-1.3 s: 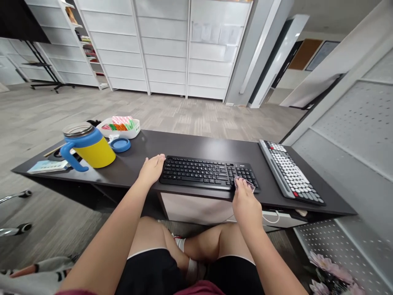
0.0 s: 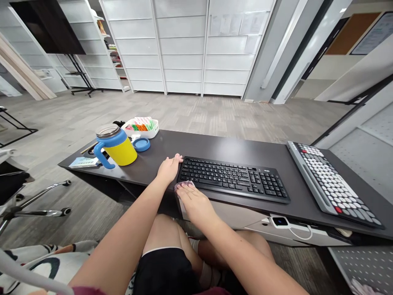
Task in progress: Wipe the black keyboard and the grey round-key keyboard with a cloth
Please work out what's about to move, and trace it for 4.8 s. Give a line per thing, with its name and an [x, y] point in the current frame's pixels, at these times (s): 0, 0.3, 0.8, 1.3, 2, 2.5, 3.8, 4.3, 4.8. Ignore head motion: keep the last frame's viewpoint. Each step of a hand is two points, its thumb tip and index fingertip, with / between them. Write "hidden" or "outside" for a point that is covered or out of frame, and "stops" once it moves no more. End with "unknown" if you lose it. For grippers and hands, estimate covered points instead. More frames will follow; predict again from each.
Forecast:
small purple patterned cloth: [185, 187] [212, 192] [296, 208] [287, 193] [241, 187] [204, 184] [194, 180] [231, 197] [315, 170]
left hand: [178, 154]/[185, 161] [179, 155]/[184, 161] [180, 156]/[184, 159] [185, 157]/[184, 156] [186, 157]/[185, 156] [182, 155]/[185, 157] stops
right hand: [185, 197]/[177, 188] [218, 203]/[204, 193] [303, 215]/[299, 200] [277, 195]/[276, 184] [236, 195]/[234, 181] [198, 192]/[195, 180] [193, 192]/[186, 183] [239, 207]/[226, 196] [321, 170]/[317, 164]

